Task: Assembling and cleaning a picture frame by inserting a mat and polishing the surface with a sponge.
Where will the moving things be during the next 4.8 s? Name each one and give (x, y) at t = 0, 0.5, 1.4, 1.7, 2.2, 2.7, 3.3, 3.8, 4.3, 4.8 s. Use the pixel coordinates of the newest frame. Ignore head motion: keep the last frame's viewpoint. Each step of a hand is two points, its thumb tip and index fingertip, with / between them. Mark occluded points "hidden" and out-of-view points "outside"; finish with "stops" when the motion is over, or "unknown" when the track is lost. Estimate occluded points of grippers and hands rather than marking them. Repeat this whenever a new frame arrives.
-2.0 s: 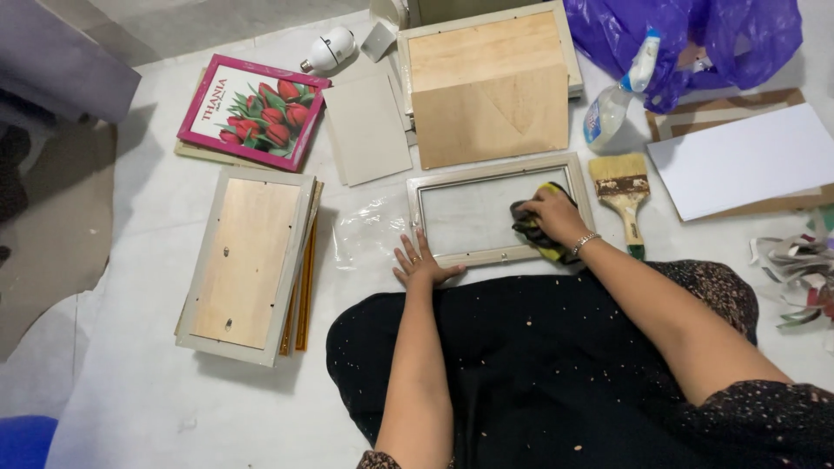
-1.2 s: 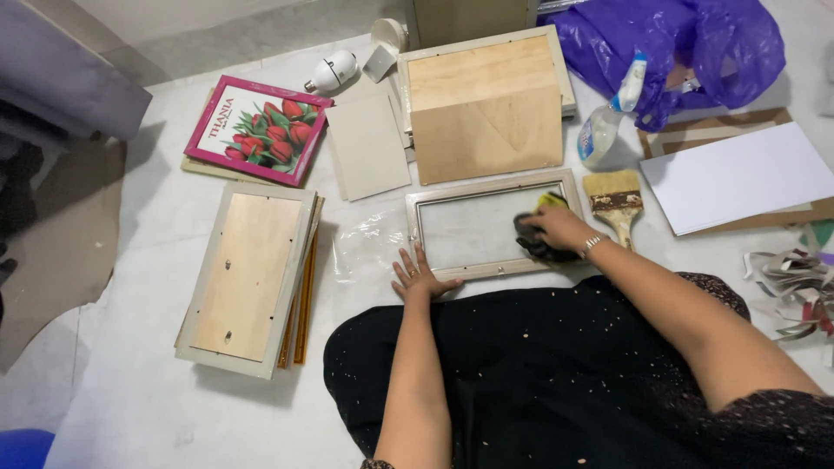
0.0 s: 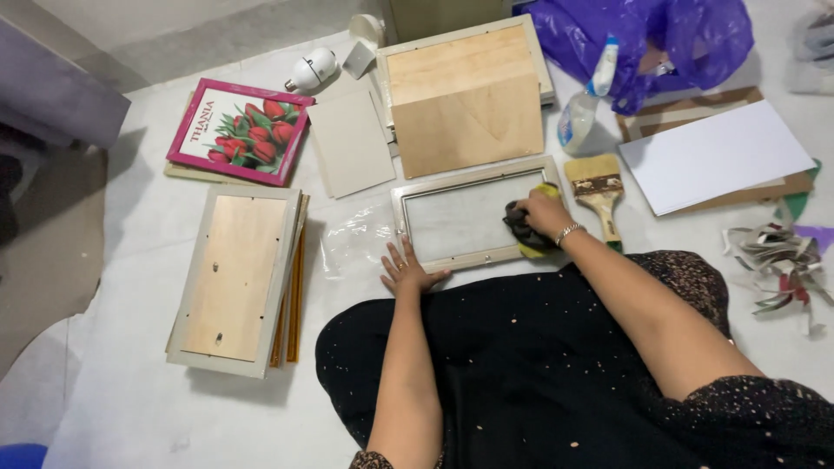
yellow and black cleaning cloth: (533, 221) (535, 244) (500, 232) (512, 206) (519, 188) (520, 200) (517, 192) (519, 222) (513, 208) (519, 194)
left hand: (449, 271)/(405, 238) (451, 265)/(408, 233) (525, 247)/(528, 225) (532, 215)/(538, 193) (547, 188)/(545, 168) (546, 198)/(544, 181) (544, 190)/(544, 180) (542, 230)/(554, 229) (530, 218)/(545, 211) (539, 191)/(545, 179)
right hand: (528, 217)/(517, 211) (531, 228)/(528, 210) (553, 210)/(557, 195) (558, 205)/(557, 189) (561, 210)/(558, 192) (560, 203)/(555, 190) (562, 203)/(552, 190) (567, 200)/(551, 190) (568, 212)/(554, 198) (568, 210)/(556, 197)

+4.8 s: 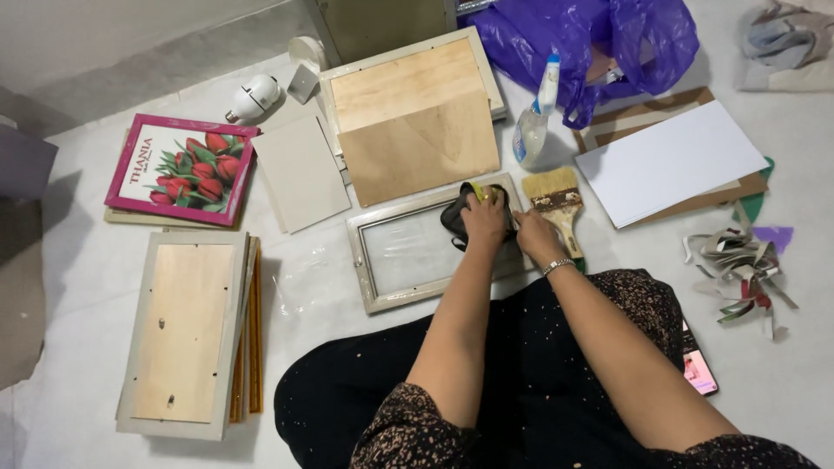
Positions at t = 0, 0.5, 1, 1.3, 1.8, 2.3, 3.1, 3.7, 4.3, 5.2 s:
yellow and black cleaning cloth: (476, 212) (471, 251) (467, 241) (461, 213) (447, 259) (427, 227) (416, 265) (407, 237) (398, 289) (392, 277)
left hand: (495, 209)/(501, 194) (496, 263)/(500, 243) (480, 251)/(490, 237) (477, 216)/(484, 202) (460, 269)/(473, 259) (442, 234)/(453, 219) (428, 279)/(435, 265) (421, 243)/(425, 229) (412, 294)/(414, 276) (403, 279)/(392, 264)

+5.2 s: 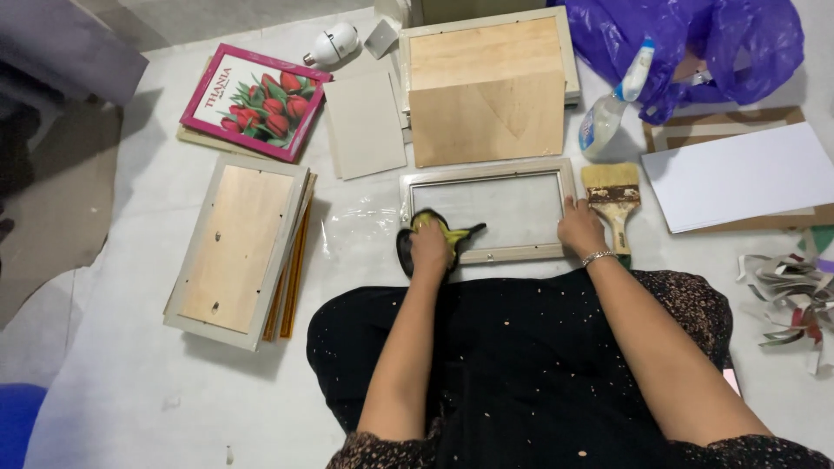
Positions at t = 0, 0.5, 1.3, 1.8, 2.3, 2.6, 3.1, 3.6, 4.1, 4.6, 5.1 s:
yellow and black cleaning cloth: (431, 241) (434, 233) (451, 246) (439, 209) (440, 216) (443, 225) (442, 248) (436, 260) (465, 238) (518, 233) (533, 212)
left hand: (441, 245)/(433, 228) (442, 230)/(430, 209) (459, 247)/(438, 229) (445, 205)/(426, 190) (444, 210)/(422, 198) (448, 222)/(424, 212) (447, 244)/(423, 237) (435, 249)/(423, 246) (455, 209)/(442, 204) (501, 225)/(488, 211) (406, 253)/(393, 242)
right hand: (562, 220)/(570, 198) (563, 221)/(572, 199) (560, 223)/(570, 201) (560, 223)/(570, 200) (558, 224)/(569, 202) (560, 226)/(570, 203) (560, 227)/(570, 204) (559, 227)/(568, 204) (554, 229)/(567, 206) (514, 228)/(517, 202) (502, 234)/(521, 202)

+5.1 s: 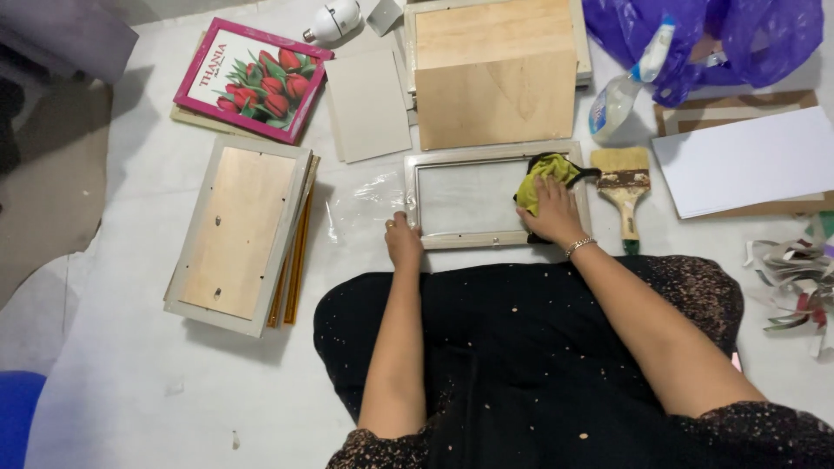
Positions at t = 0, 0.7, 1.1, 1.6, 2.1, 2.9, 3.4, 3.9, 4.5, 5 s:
yellow and black cleaning cloth: (550, 186) (483, 188) (567, 179) (455, 196) (474, 188) (485, 198) (496, 198) (526, 198) (449, 208) (487, 209)
right hand: (517, 209)/(537, 176) (478, 206)/(480, 185) (545, 190)/(562, 168) (436, 219)/(434, 186) (454, 202)/(458, 172) (467, 205)/(467, 181) (488, 212)/(476, 196) (521, 210)/(510, 193) (433, 227)/(437, 225) (486, 222)/(469, 213)

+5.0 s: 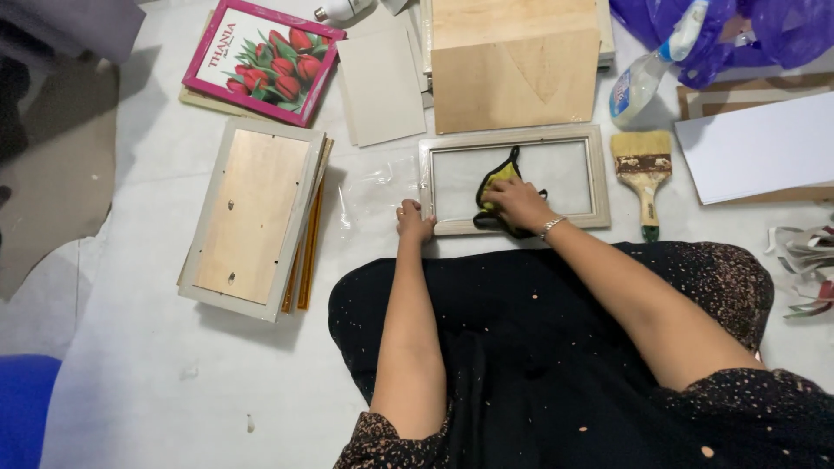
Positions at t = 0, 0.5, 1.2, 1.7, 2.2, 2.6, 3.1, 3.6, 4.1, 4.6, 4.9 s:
yellow and black cleaning cloth: (503, 195) (486, 182) (584, 182) (495, 186) (500, 176) (578, 179) (526, 186) (571, 174) (510, 180) (461, 175) (536, 170)
right hand: (501, 209)/(484, 199) (458, 185)/(465, 170) (579, 203)/(569, 193) (482, 205)/(478, 198) (481, 186)/(481, 165) (557, 167)/(577, 159) (507, 202)/(499, 183) (560, 164)/(574, 149) (499, 173)/(505, 158) (451, 187)/(443, 183) (532, 182)/(520, 165)

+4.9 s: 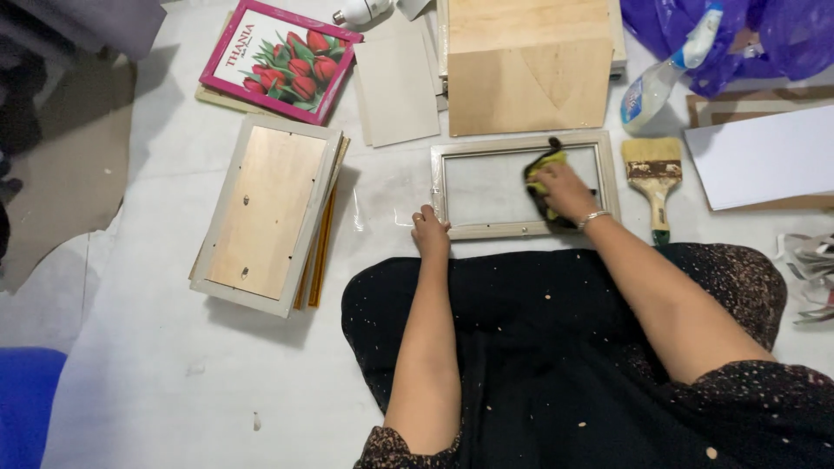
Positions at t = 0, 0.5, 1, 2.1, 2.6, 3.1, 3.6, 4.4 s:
yellow and black cleaning cloth: (551, 184) (534, 189) (477, 199) (478, 189) (549, 193) (550, 195) (472, 195) (564, 194)
right hand: (547, 196)/(535, 179) (523, 199)/(513, 179) (470, 213)/(466, 216) (469, 205)/(454, 186) (546, 186)/(548, 167) (532, 180)/(552, 167) (459, 203)/(449, 182) (559, 187)/(553, 174)

